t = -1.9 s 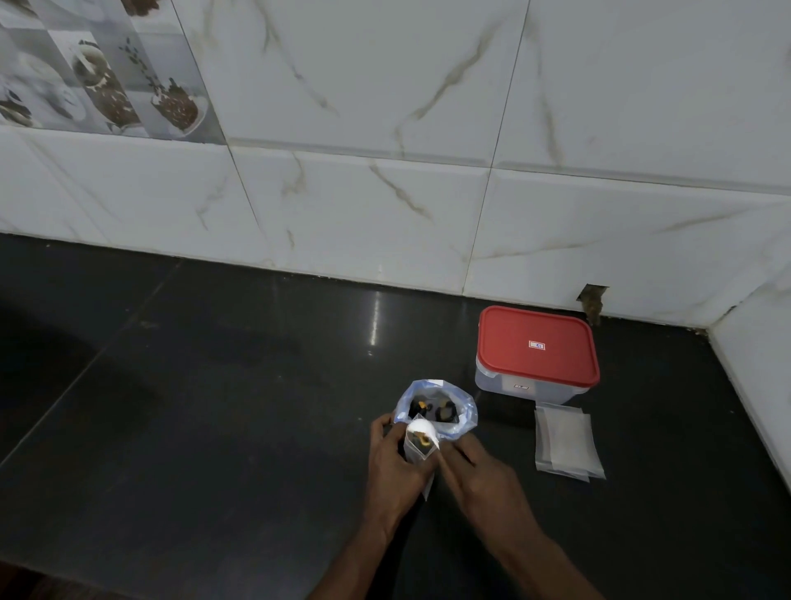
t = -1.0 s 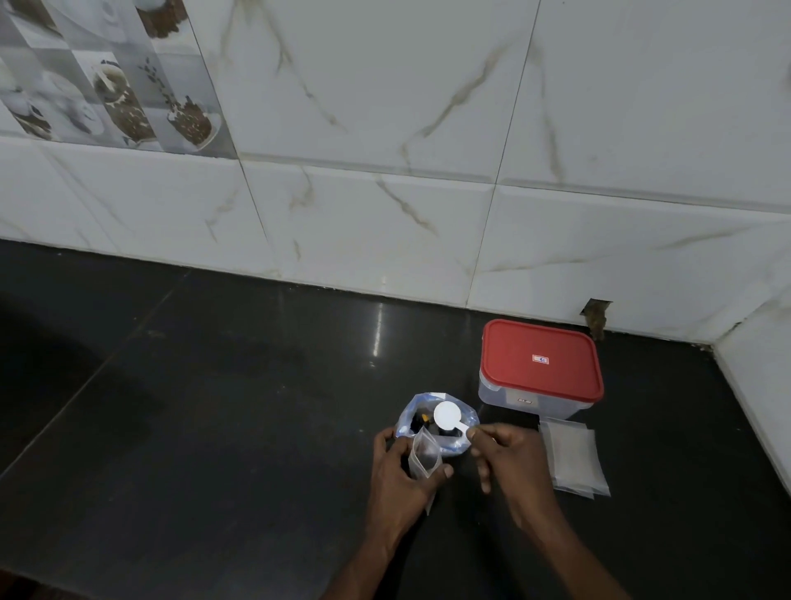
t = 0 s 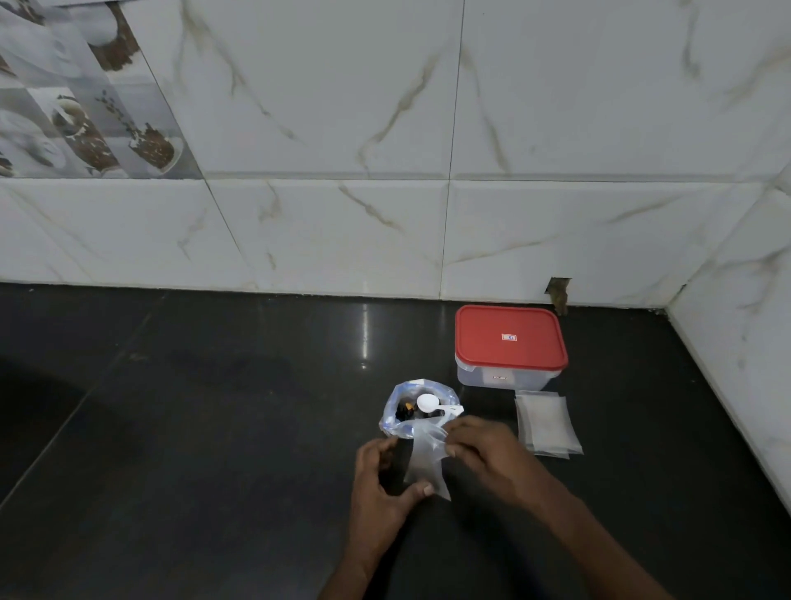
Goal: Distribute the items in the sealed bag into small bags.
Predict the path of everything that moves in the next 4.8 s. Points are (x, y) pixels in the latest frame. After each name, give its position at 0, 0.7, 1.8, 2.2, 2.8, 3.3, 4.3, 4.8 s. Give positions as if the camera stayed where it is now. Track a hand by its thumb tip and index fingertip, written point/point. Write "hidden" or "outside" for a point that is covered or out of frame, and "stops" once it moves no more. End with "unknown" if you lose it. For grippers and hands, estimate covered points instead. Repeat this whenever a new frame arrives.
small clear zip bag: (428, 460) (452, 455) (460, 481) (463, 475) (473, 480) stops
left hand: (432, 491)/(407, 443) (457, 491)/(454, 478) (445, 452)/(446, 458) (450, 449)/(446, 459) (452, 449)/(456, 453) (454, 458)/(456, 462) (458, 448)/(466, 458) (460, 451)/(463, 460)
right hand: (449, 444)/(444, 450) (460, 454)/(473, 413) (453, 445)/(449, 451) (456, 445)/(453, 452) (459, 445)/(460, 444) (460, 453)/(462, 455) (475, 442)/(474, 462) (474, 446)/(468, 451)

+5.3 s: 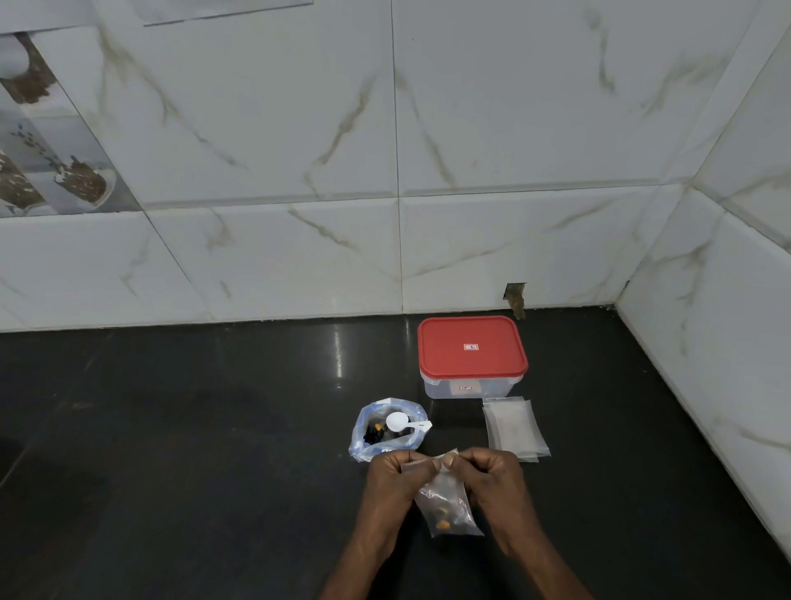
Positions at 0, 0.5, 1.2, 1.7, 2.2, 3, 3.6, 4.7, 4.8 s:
small clear zip bag: (445, 497) (442, 495) (442, 494) (435, 503) (437, 509) (438, 525) (442, 511) (446, 493) (445, 488)
left hand: (437, 463)/(439, 478) (434, 467)/(434, 475) (427, 468)/(435, 474) (422, 479)/(422, 486) (425, 480)/(428, 490) (420, 492)/(422, 503) (436, 481)/(442, 484) (442, 470)/(449, 474) (438, 465)/(446, 470)
right hand: (445, 458)/(441, 468) (447, 462)/(440, 473) (453, 460)/(450, 473) (441, 474)/(433, 481) (443, 479)/(436, 488) (427, 493)/(426, 495) (444, 479)/(440, 484) (464, 475)/(458, 473) (458, 496)/(451, 490)

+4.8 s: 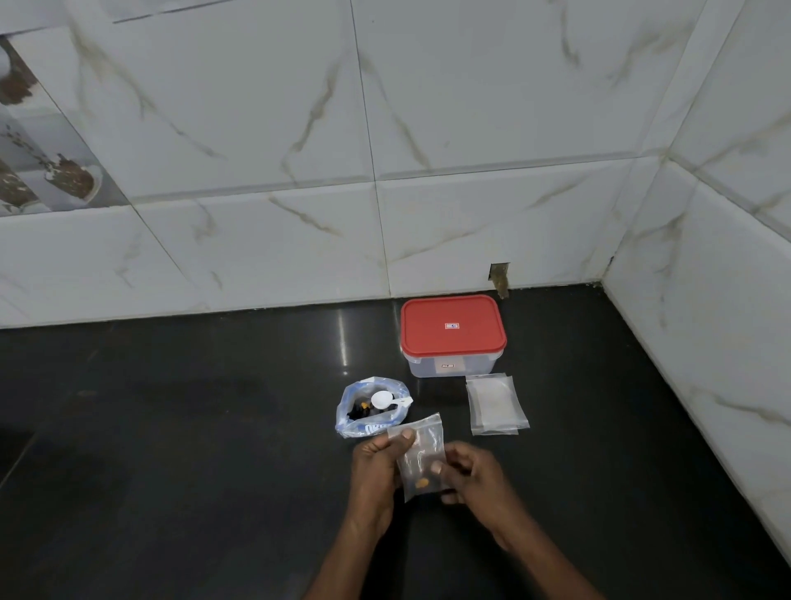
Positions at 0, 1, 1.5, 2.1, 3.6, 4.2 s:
small clear zip bag: (421, 458) (410, 402) stops
small clear zip bag: (497, 403) (497, 403) (496, 407) (424, 431) (354, 455) (351, 452)
left hand: (413, 436)/(422, 441) (400, 463)/(400, 461) (416, 481)/(412, 466) (457, 466)/(421, 377) (367, 444)/(354, 420) (367, 442)/(350, 422)
right hand: (433, 464)/(426, 459) (515, 408)/(525, 407) (520, 442)/(506, 427) (427, 414)/(421, 406) (378, 441)/(379, 424) (399, 391)/(392, 395)

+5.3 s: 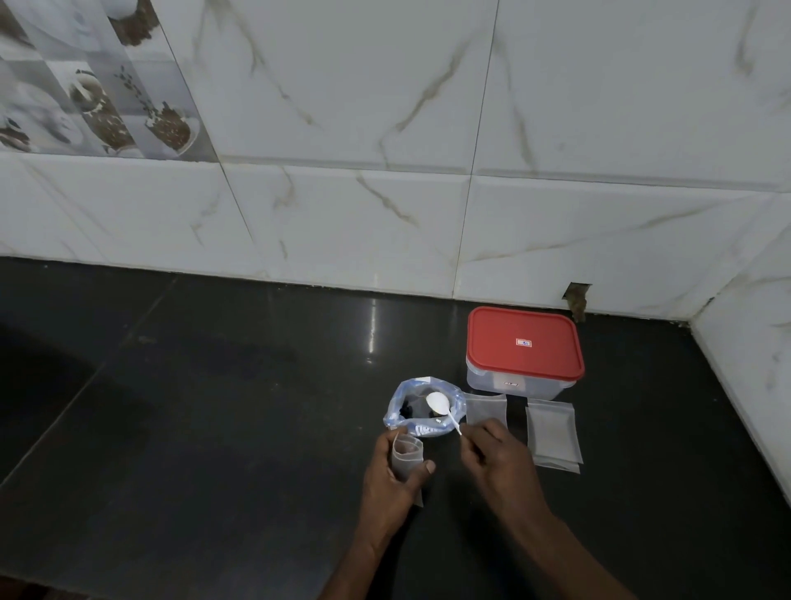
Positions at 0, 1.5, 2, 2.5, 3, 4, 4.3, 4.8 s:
white plastic scoop: (440, 406) (408, 432) (406, 428) (419, 413) (418, 418) (424, 409) (403, 435) (406, 433)
right hand: (461, 447)/(454, 436) (441, 463)/(432, 462) (447, 469)/(439, 455) (423, 440)/(420, 426) (446, 412)/(441, 423) (459, 420)/(449, 421) (430, 483)/(422, 477) (445, 468)/(434, 455)

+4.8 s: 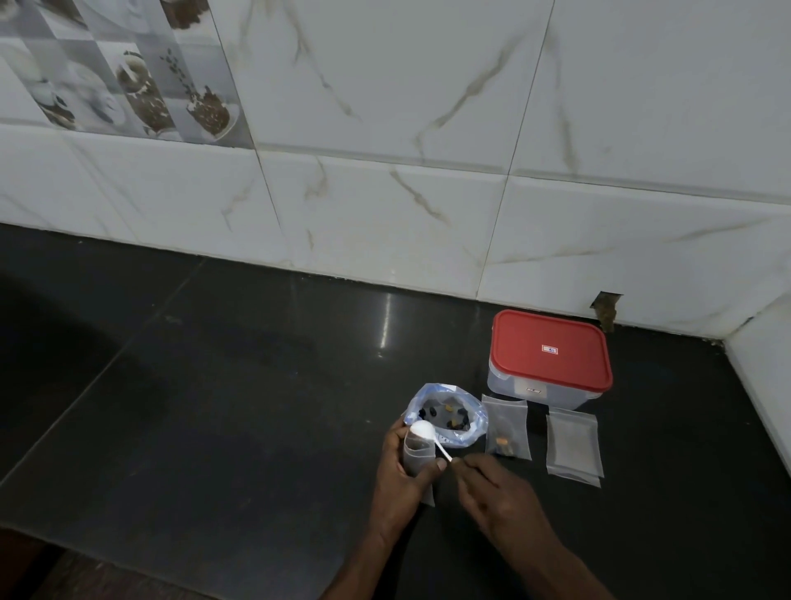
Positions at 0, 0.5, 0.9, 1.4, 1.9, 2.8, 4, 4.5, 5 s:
white plastic scoop: (425, 432) (453, 411) stops
small clear zip bag: (419, 459) (424, 470) (438, 495) (477, 484) (499, 510) (505, 506) (509, 496) (542, 430) (515, 415)
left hand: (445, 466)/(418, 426) (442, 479)/(417, 442) (441, 487)/(431, 462) (458, 453)/(460, 451) (473, 470)/(474, 471) (481, 465)/(476, 473) (501, 464)/(497, 474) (451, 422)/(462, 413) (434, 436)/(439, 426)
right hand: (464, 471)/(454, 457) (477, 421)/(476, 408) (464, 454)/(463, 443) (476, 460)/(474, 448) (487, 468)/(483, 464) (492, 467)/(490, 464) (505, 462)/(495, 468) (534, 429)/(532, 440) (588, 441)/(607, 445)

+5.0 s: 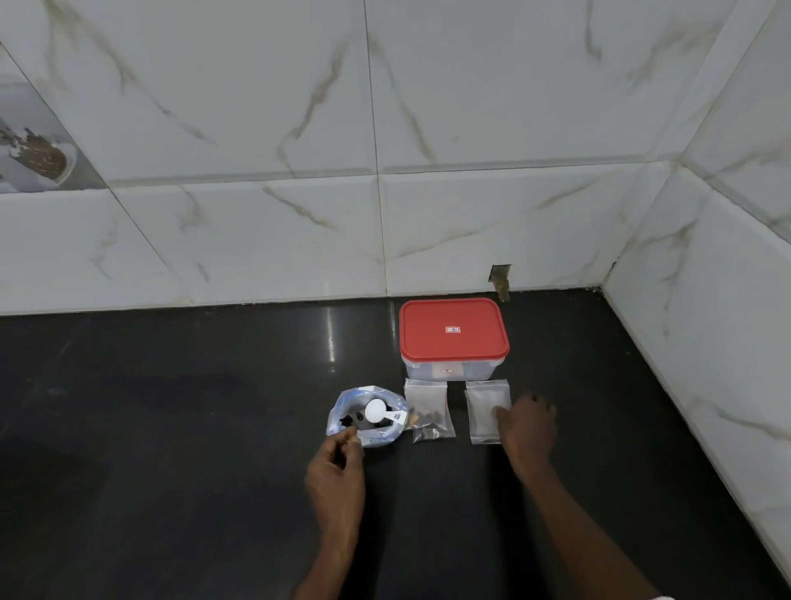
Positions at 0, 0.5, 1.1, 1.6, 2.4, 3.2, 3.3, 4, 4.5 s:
white plastic scoop: (379, 412) (379, 412) (379, 412) (379, 412) (378, 413) (355, 424) (357, 424) (370, 425) (380, 411)
small clear zip bag: (487, 409) (453, 417) (430, 447) (417, 454) (345, 463) (340, 462) (341, 462) (355, 460) (351, 455)
left hand: (355, 442)/(359, 430) (417, 419)/(425, 435) (412, 435)/(416, 417) (426, 467)/(412, 421) (365, 461)/(345, 433) (358, 460)/(343, 427) (359, 460)/(342, 426) (374, 456)/(356, 418) (369, 453)/(355, 427)
right hand: (501, 405)/(518, 404) (477, 431)/(478, 433) (421, 437)/(415, 427) (427, 432)/(417, 430) (396, 411)/(398, 408) (370, 451)/(368, 443) (371, 454)/(370, 445) (389, 417)/(383, 420) (405, 409)/(396, 414)

